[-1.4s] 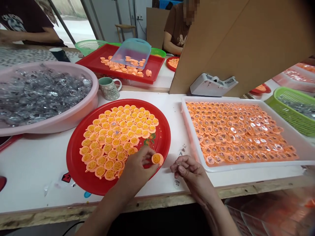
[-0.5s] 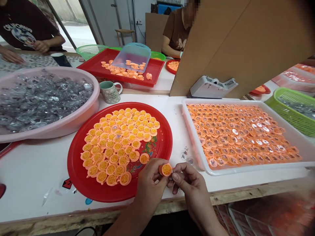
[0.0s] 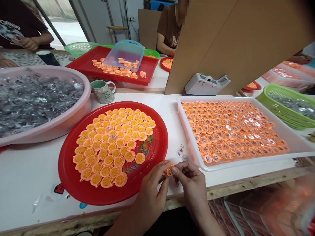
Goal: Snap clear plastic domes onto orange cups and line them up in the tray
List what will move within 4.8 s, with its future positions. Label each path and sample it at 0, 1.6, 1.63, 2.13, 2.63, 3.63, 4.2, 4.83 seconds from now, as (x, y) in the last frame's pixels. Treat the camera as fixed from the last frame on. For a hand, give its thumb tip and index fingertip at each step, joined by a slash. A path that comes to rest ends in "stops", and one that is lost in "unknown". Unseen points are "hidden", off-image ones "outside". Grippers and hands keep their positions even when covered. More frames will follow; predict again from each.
orange plastic cup: (169, 171) (163, 165) (163, 164) (240, 133) hidden hidden hidden hidden
orange plastic cup: (140, 158) (140, 158) (140, 158) (140, 158) (140, 158) (146, 166) (149, 163) (150, 162)
clear plastic dome: (170, 170) (163, 168) (164, 167) (240, 131) hidden hidden hidden hidden
clear plastic dome: hidden hidden hidden hidden hidden (173, 170) (165, 165) (167, 170)
left hand: (167, 179)/(173, 164) (164, 169)/(159, 160) (164, 169)/(159, 159) unknown
right hand: (172, 167)/(174, 172) (172, 172)/(172, 163) (171, 172)/(171, 162) (235, 130)/(234, 134) unknown

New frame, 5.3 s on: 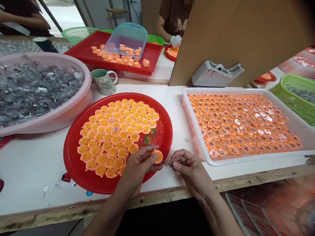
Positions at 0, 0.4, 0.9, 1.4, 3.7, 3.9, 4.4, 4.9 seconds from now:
orange plastic cup: (157, 157) (158, 156) (164, 160) (168, 166) hidden hidden hidden hidden
orange plastic cup: (133, 149) (133, 149) (133, 149) (133, 149) (150, 148) (155, 152) (150, 157) (148, 158)
left hand: (160, 152)/(159, 147) (158, 151)/(159, 148) (168, 164)/(172, 155) (166, 170)/(175, 157) (148, 148)/(148, 147) (155, 152)/(156, 151) (151, 160)/(154, 153) (157, 160)/(157, 152)
right hand: (172, 163)/(173, 159) (171, 162)/(172, 159) (169, 162)/(169, 163) (175, 167)/(171, 168) unknown

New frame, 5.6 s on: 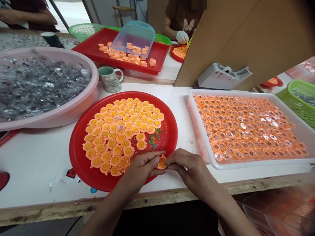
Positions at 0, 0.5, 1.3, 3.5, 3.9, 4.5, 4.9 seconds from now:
orange plastic cup: (161, 163) (162, 156) (168, 163) hidden hidden hidden hidden
orange plastic cup: (141, 145) (141, 145) (141, 145) hidden hidden (146, 147) (158, 150)
left hand: (163, 155)/(167, 152) (164, 162)/(166, 148) (171, 167)/(176, 156) unknown
right hand: (170, 165)/(163, 169) (168, 163)/(168, 161) (177, 169)/(173, 168) unknown

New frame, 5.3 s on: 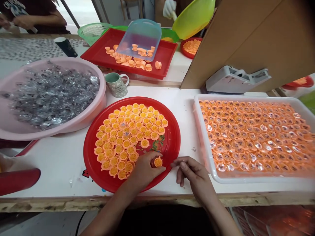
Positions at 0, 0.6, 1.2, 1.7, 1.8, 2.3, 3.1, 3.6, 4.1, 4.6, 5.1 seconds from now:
orange plastic cup: (157, 162) (154, 159) (154, 160) (154, 160) (154, 161) (154, 158) (156, 155) (162, 157) (164, 159) (164, 159) (162, 157)
clear plastic dome: (175, 165) (169, 156) (159, 158) (163, 155) (165, 156) (166, 156) (167, 159) (165, 159) (166, 163) (166, 164) (165, 161)
left hand: (165, 166)/(164, 158) (160, 160)/(161, 155) (157, 152)/(161, 154) (157, 154)/(160, 156) (156, 154)/(160, 155) (158, 155)/(159, 154) (161, 161)/(163, 148) (165, 162)/(168, 152) (165, 165)/(169, 156) (164, 165)/(171, 159) (166, 163)/(168, 155)
right hand: (179, 163)/(173, 165) (169, 157)/(169, 155) (164, 158)/(164, 155) (164, 157)/(166, 156) (166, 156)/(168, 154) (167, 156)/(168, 152) (168, 158)/(170, 155) (167, 160)/(168, 158) (172, 163)/(170, 165) (173, 164)/(168, 167) (173, 163)/(168, 163)

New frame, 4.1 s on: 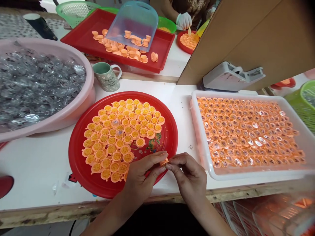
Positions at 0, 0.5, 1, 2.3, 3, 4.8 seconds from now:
orange plastic cup: (164, 161) (164, 162) (162, 160) (163, 160) (167, 157) (289, 148)
orange plastic cup: (140, 142) (140, 142) (140, 142) (140, 142) (140, 142) (151, 146)
left hand: (163, 167)/(169, 157) (163, 166)/(170, 160) (165, 165)/(166, 156) (164, 166)/(166, 153) (166, 158)/(167, 153) (156, 147)/(153, 144)
right hand: (170, 164)/(169, 166) (172, 165)/(167, 169) (171, 163)/(167, 165) (170, 165)/(167, 158) (168, 163)/(167, 154) (284, 143)/(280, 142)

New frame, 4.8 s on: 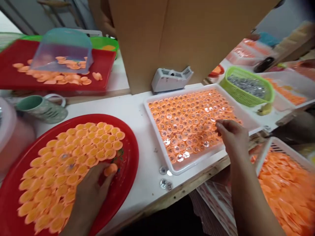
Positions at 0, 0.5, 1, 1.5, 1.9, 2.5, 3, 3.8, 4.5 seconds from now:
orange plastic cup: (111, 170) (108, 178) (108, 183) (113, 183) (110, 184) (106, 187) (112, 186) (117, 188) (109, 189)
clear plastic dome: hidden hidden hidden (139, 181) (137, 179) (130, 182) (128, 184) (124, 185) (118, 190)
left hand: (112, 170)/(110, 167) (113, 178)/(114, 172) (118, 184)/(119, 173) (119, 185)/(121, 175) (118, 187)/(120, 177) (116, 189)/(117, 178) (122, 188)/(120, 181) (123, 188)/(128, 182) (118, 190)/(120, 180)
right hand: (214, 125)/(213, 125) (156, 176)/(146, 158) (152, 183)/(149, 171) (144, 192)/(147, 175) (146, 186)/(146, 178) (129, 189)/(132, 179) (128, 183)/(133, 179) (123, 184)/(127, 183) (125, 186)/(125, 181)

